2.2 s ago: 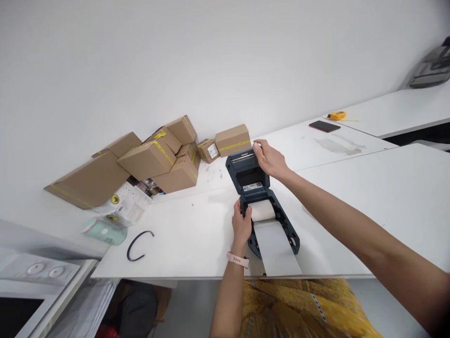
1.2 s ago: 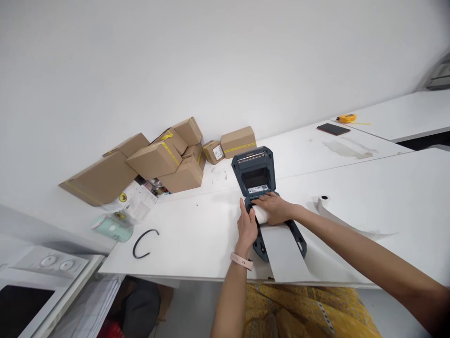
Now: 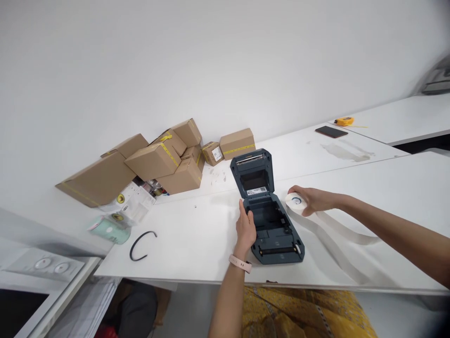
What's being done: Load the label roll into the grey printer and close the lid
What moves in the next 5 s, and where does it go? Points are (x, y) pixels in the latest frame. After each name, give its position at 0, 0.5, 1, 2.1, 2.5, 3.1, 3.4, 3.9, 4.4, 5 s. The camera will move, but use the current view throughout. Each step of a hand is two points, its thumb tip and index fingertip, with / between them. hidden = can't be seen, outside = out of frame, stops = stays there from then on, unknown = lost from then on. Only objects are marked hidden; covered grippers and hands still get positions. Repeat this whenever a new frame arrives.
small white label roll: (323, 205) (323, 205) hidden (265, 216) (266, 216) stops
left hand: (250, 210)/(240, 200) (251, 210)/(241, 200) (250, 210)/(241, 201) (254, 217)/(241, 202) (254, 216)/(243, 202) (255, 213)/(244, 203) (251, 224)/(251, 210) (274, 265)/(284, 266) (278, 266)/(283, 261) (253, 162)/(254, 162)
right hand: (306, 212)/(291, 197) (326, 188)/(315, 187) unknown

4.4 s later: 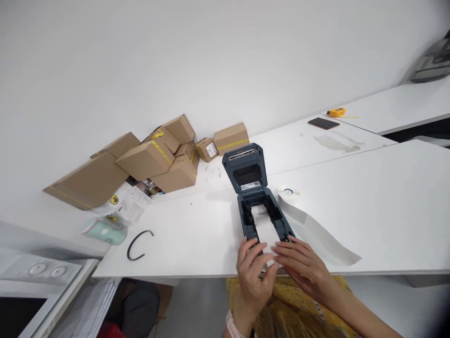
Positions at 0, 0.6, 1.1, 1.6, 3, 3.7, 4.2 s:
grey label printer: (257, 203) (261, 204) (265, 217) (263, 217) (264, 218) (262, 218) (263, 214)
left hand: (269, 257)/(274, 253) (243, 156)/(245, 156) (266, 249)/(270, 240) (261, 256)/(270, 244) (280, 254)/(293, 269) (239, 250)/(236, 239) (233, 231)/(231, 214)
right hand: (285, 263)/(273, 259) (289, 266)/(275, 262) (295, 267)/(279, 262) (289, 236)/(283, 220) (284, 228)/(268, 220) (270, 238)/(263, 228) (276, 215)/(267, 194)

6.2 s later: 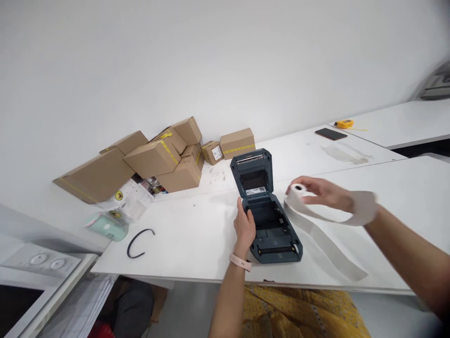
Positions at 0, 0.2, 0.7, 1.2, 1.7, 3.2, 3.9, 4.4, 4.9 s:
grey label printer: (265, 207) (265, 207) (265, 208) (264, 208) (264, 210) (264, 207) (264, 206) (269, 223) (270, 224)
wide white label roll: (292, 204) (292, 204) (292, 204) (295, 202) (275, 205) (262, 215) (263, 214) hidden hidden
small white label roll: (298, 192) (330, 194) (325, 206) stops
left hand: (248, 210)/(240, 198) (249, 210)/(241, 198) (249, 210)/(242, 198) (248, 210)/(240, 198) (248, 211)/(240, 197) (251, 212)/(250, 204) (248, 220)/(244, 213) (231, 232)/(233, 221) (254, 235)/(244, 223)
right hand: (299, 200)/(290, 192) (326, 200)/(324, 191) (332, 199)/(325, 188) (299, 211)/(290, 195) (283, 219)/(266, 196) (265, 225)/(252, 209) (274, 149)/(267, 148) (293, 227)/(279, 216) (292, 235)/(292, 218)

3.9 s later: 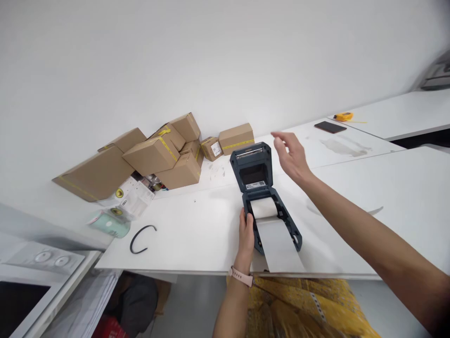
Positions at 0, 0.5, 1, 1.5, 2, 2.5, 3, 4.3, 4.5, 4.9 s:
grey label printer: (264, 200) (269, 216) stops
left hand: (248, 214)/(245, 208) (232, 226)/(233, 215) (255, 228)/(244, 217) (256, 229)/(248, 217) (256, 233)/(248, 221) (266, 259)/(252, 245) (283, 258)/(292, 280) (266, 253)/(244, 233) (273, 252)/(245, 229) (276, 252)/(248, 229)
right hand: (273, 142)/(266, 142) (293, 219)/(279, 209) (292, 227)/(292, 212) (292, 230)/(289, 217) (293, 233)/(293, 215) (290, 245)/(285, 224) (298, 239)/(285, 224) (279, 240)/(272, 222) (279, 245)/(280, 217) (281, 248)/(283, 216)

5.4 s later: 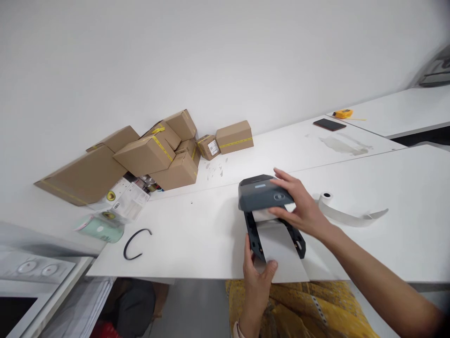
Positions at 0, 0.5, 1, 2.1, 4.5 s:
grey label printer: (269, 212) (265, 202) (265, 203) (265, 201) (268, 204)
wide white label roll: (264, 215) (264, 215) (264, 215) (263, 211) (299, 201)
left hand: (272, 257)/(248, 234) (245, 236)/(248, 231) (250, 237)/(249, 232) (247, 208)/(240, 199) (251, 206)/(248, 198)
right hand: (270, 208)/(269, 180) (252, 135)/(256, 149) (259, 136)/(258, 137) (267, 222)/(250, 205) (326, 211)/(322, 210)

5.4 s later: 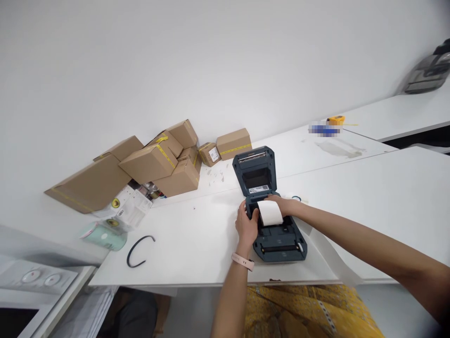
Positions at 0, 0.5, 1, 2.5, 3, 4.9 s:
grey label printer: (268, 206) (268, 206) (268, 205) (268, 205) (269, 205) (274, 222)
small white label roll: (281, 211) (266, 213) (274, 219) (270, 221) (269, 221) hidden
left hand: (255, 210)/(246, 201) (256, 212)/(247, 200) (258, 209)/(247, 201) (257, 209)/(246, 201) (258, 183)/(244, 166) (264, 234)/(250, 223)

